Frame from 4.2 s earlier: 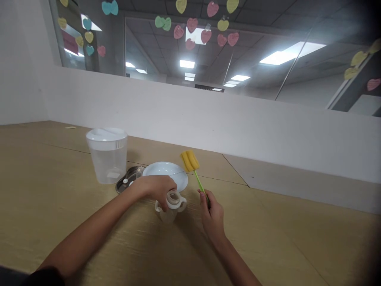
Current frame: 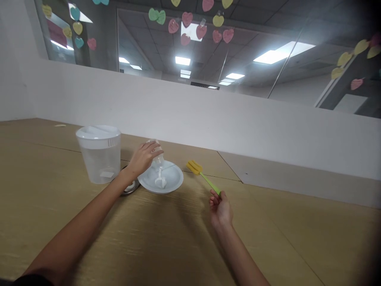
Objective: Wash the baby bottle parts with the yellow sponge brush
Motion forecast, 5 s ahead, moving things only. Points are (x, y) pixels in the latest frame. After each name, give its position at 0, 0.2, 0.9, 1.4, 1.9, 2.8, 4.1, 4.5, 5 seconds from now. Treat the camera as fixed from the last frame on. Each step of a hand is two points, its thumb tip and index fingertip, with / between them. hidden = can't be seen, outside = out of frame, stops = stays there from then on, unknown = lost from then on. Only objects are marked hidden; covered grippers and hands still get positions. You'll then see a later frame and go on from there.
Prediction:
yellow sponge brush with green handle: (205, 178) (207, 180) (201, 186) (193, 185) (192, 185) (189, 190) stops
clear baby bottle body: (157, 156) (159, 149) (171, 202) (166, 203) (163, 207) stops
white two-handled bottle ring: (161, 180) (161, 180) hidden hidden (161, 179) (158, 166) (166, 191) (166, 196) (165, 198)
left hand: (151, 156)/(163, 152) (157, 154)/(161, 141) (167, 203)/(176, 191) (163, 208)/(168, 194) (154, 172)/(167, 168) (155, 150)/(159, 150) (153, 192)/(157, 190) (129, 169)/(127, 172) (131, 182)/(133, 179)
right hand: (221, 190)/(219, 193) (220, 192)/(219, 192) (204, 193)/(203, 191) (195, 194)/(194, 194) (195, 194)/(193, 195) (196, 198)/(195, 199) (180, 192)/(177, 190) (180, 194)/(177, 192) (179, 199)/(176, 197)

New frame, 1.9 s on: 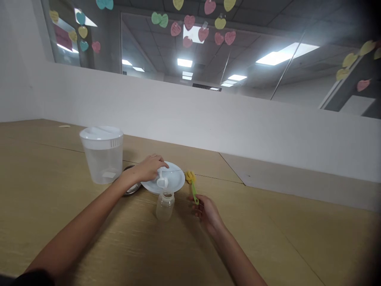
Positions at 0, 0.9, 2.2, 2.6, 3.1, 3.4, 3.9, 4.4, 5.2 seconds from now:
white two-handled bottle ring: (163, 180) (160, 167) (167, 192) (167, 197) (166, 199) (166, 200) (165, 198) stops
left hand: (155, 173)/(168, 169) (157, 151)/(161, 151) (155, 193)/(158, 191) (130, 169)/(128, 173) (132, 182)/(134, 179) (130, 174)/(130, 176) stops
right hand: (196, 195)/(194, 196) (197, 199)/(196, 200) (182, 194)/(178, 191) (181, 195)/(178, 193) (180, 200)/(177, 198) (181, 202)/(179, 196) (167, 219)/(160, 214) (161, 217)/(156, 209) (173, 216)/(165, 209)

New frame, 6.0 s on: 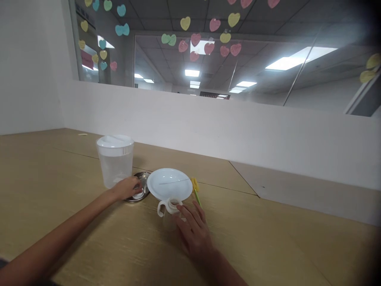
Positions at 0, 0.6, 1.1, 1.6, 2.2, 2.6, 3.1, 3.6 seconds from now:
thin wire straw brush: (174, 182) (174, 182) (174, 182) (177, 180) (176, 175) (208, 154) (202, 158) (197, 163)
weighted bottle straw with round disc: hidden (143, 181) (144, 174) (149, 165) (173, 144) (175, 157) (177, 159) (182, 162)
left hand: (143, 188)/(141, 189) (147, 181)/(139, 188) (138, 178)/(141, 178) (141, 164)/(145, 161) (175, 148)/(174, 152) (176, 159)/(177, 164) (176, 160)/(176, 166) (178, 164)/(182, 166)
right hand: (182, 225)/(174, 218) (194, 213)/(187, 207) (197, 180)/(195, 179) (193, 175)/(190, 175) (170, 170)/(168, 176) (226, 147)/(208, 160) (214, 152)/(199, 164) (198, 158)/(189, 168)

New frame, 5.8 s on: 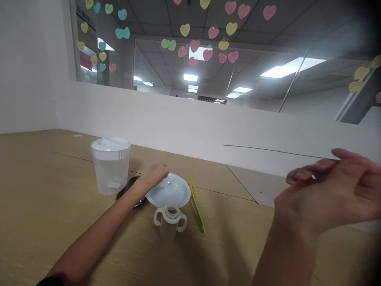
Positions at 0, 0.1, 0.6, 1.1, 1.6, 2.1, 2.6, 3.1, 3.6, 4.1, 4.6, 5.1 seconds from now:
thin wire straw brush: (286, 153) (274, 151) (195, 163) (177, 184) (173, 187) (169, 190) (163, 195) (163, 195) hidden hidden hidden hidden
weighted bottle straw with round disc: (169, 180) (168, 186) (170, 190) (169, 176) (177, 190) (175, 191) (168, 220) stops
white screw collar: (134, 201) (134, 201) (134, 201) (134, 201) (134, 201) (134, 201) (134, 201) (132, 199) (160, 181) hidden (168, 176) (173, 197)
left hand: (164, 175)/(163, 179) (164, 178)/(163, 181) (164, 185)/(169, 187) (169, 175)/(166, 178) (176, 190)/(177, 196) (176, 194)/(179, 197) (138, 191)/(139, 187) (134, 198)/(136, 196) (167, 179)/(166, 184) (162, 177)/(164, 179) (172, 182)/(169, 188) (173, 186)/(173, 175)
right hand: (342, 160)/(323, 154) (329, 155)/(313, 152) (207, 155)/(202, 153) (191, 172)/(189, 171) (178, 182)/(176, 171) (181, 188)/(172, 179) (176, 209)/(162, 190) (173, 207)/(165, 186) (157, 196)/(165, 159) (160, 204)/(170, 148) (170, 186)/(168, 171) (169, 204)/(171, 192)

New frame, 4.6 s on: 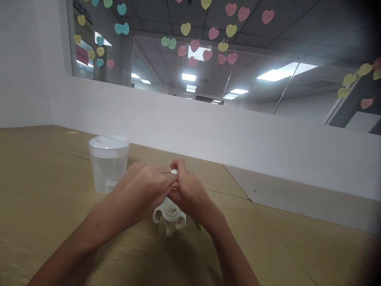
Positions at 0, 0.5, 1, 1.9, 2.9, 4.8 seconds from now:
white screw collar: (174, 175) (175, 195) (173, 203) (173, 210) stops
clear silicone nipple: (174, 187) (175, 188) (172, 196) (173, 200) hidden (173, 202)
left hand: (174, 180)/(171, 186) (173, 184)/(173, 174) (170, 185)/(171, 178) (162, 219)/(171, 205) (162, 219)/(170, 209) unknown
right hand: (170, 184)/(169, 169) (169, 202)/(171, 190) (173, 210)/(169, 195) (174, 201)/(178, 202) (171, 212)/(170, 204) (182, 197)/(185, 188)

